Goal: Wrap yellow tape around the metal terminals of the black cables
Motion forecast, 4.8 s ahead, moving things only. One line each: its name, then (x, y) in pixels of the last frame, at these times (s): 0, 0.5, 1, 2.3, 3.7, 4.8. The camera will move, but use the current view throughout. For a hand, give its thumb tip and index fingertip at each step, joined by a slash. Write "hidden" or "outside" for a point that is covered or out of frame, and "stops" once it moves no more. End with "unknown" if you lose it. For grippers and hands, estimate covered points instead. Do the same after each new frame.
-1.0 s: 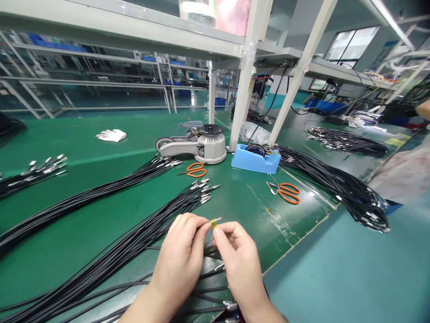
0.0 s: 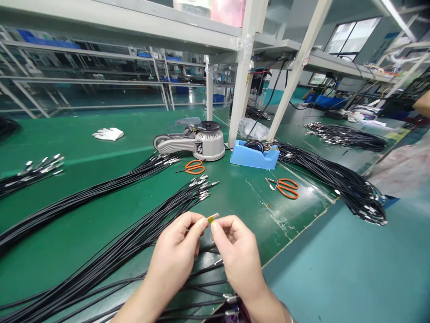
black cable with metal terminal: (213, 217) (213, 217) (213, 220) (233, 234) (234, 241) (235, 246)
piece of yellow tape: (210, 220) (210, 219) (210, 223) hidden (236, 243) hidden
left hand: (209, 218)/(207, 234) (209, 219)/(206, 235) (210, 224)/(206, 241) (229, 235)/(233, 245) (233, 243)/(227, 262) (235, 246)/(231, 264)
right hand: (214, 225)/(212, 230) (214, 224)/(212, 229) (215, 227)/(213, 233) (238, 235)/(240, 242) (243, 240)/(244, 248) (242, 246)/(244, 255)

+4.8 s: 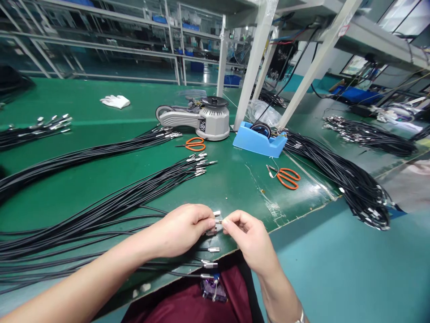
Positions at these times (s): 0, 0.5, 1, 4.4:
black cable with metal terminal: (219, 222) (219, 226) (207, 216) (207, 216)
left hand: (217, 220)/(211, 235) (217, 223)/(215, 236) (176, 179)/(178, 185) (174, 170)/(179, 166)
right hand: (224, 221)/(226, 230) (224, 224)/(227, 234) (209, 181)/(209, 185) (193, 148)/(195, 156)

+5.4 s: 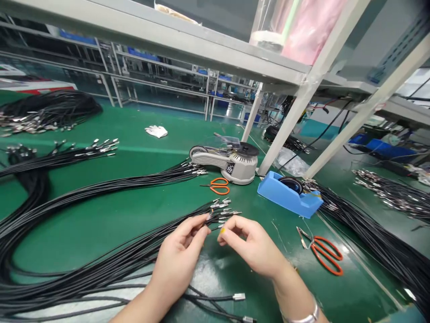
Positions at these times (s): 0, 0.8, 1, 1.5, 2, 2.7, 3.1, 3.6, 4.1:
black cable with metal terminal: (210, 215) (208, 222) (201, 218) (199, 217) (213, 225) (236, 254) stops
piece of yellow tape: (222, 231) (216, 237) (213, 233) (210, 229) (231, 233) (234, 261) (235, 258) (234, 258) hidden
left hand: (210, 228)/(210, 218) (214, 233)/(208, 221) (209, 230)/(202, 219) (208, 227)/(200, 216) (211, 234)/(216, 232) (224, 265)/(227, 266) (218, 268)/(236, 268) (218, 267)/(237, 264) (218, 266)/(237, 260)
right hand: (224, 231)/(224, 242) (218, 239)/(219, 253) (220, 227)/(214, 236) (209, 234)/(211, 235) (230, 236)/(230, 239) (238, 267)/(231, 266) (237, 261)/(233, 264) stops

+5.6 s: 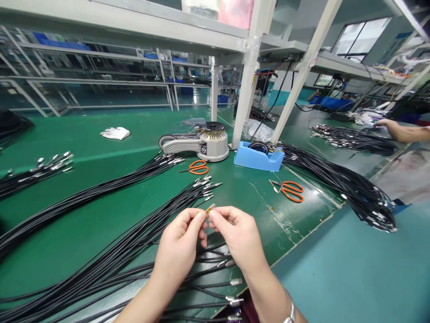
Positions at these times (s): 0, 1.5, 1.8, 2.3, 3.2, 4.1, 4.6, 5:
black cable with metal terminal: (210, 209) (208, 210) (208, 218) (220, 216) (229, 234) (233, 239) (236, 240) (236, 244)
piece of yellow tape: (208, 211) (207, 212) (211, 215) (219, 219) (229, 234) (233, 240) hidden hidden
left hand: (207, 212)/(207, 223) (210, 220)/(211, 230) (212, 223)/(213, 234) (217, 227)/(219, 218) (198, 252)/(204, 246) (231, 244)/(230, 250) (235, 244)/(235, 251) (236, 245)/(234, 260)
right hand: (211, 213)/(208, 215) (221, 204)/(210, 204) (210, 215)/(208, 218) (224, 215)/(225, 222) (235, 234)/(239, 240) (239, 239)/(245, 247) (241, 240)/(244, 245) (240, 244)/(243, 250)

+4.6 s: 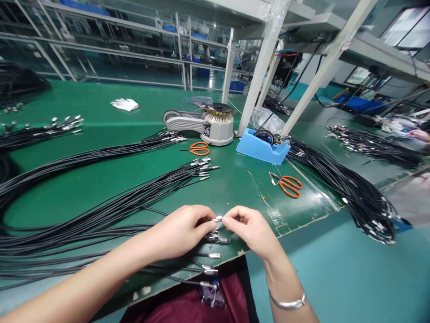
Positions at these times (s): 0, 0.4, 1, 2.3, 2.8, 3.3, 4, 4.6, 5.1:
black cable with metal terminal: hidden hidden hidden (206, 173) (208, 183) (207, 183) (207, 175) (214, 189) (213, 196)
left hand: (217, 222)/(216, 229) (218, 223)/(214, 236) (176, 189)/(178, 191) (205, 176)/(214, 175) (208, 185)/(213, 186) (206, 184)/(212, 186) (204, 178)/(209, 179) (208, 193)/(213, 192) (208, 200)/(214, 200)
right hand: (223, 219)/(226, 225) (222, 223)/(224, 230) (232, 209)/(231, 218) (206, 164)/(207, 164) (224, 117)/(220, 121) (219, 116)/(218, 119) (223, 156)/(222, 161) (220, 197)/(218, 201) (217, 194)/(223, 194)

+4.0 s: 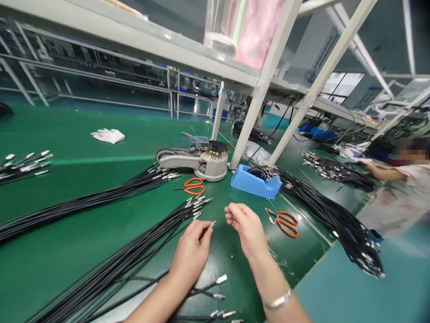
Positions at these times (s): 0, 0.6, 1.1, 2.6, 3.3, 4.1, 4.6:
black cable with metal terminal: (212, 224) (227, 249) (227, 259) (228, 257) (226, 255) stops
piece of yellow tape: hidden (231, 258) (238, 252) (229, 263) (226, 259) stops
left hand: (210, 229)/(215, 228) (222, 256)/(226, 253) (222, 266)/(228, 264) (218, 275)/(229, 275) (217, 272)/(227, 271) (216, 271)/(226, 261) (222, 267)/(223, 262)
right hand: (230, 204)/(228, 209) (235, 260)/(231, 263) (231, 256)/(236, 253) (229, 267)/(227, 275) (227, 266)/(225, 274) (224, 264)/(223, 272) (231, 260)/(226, 269)

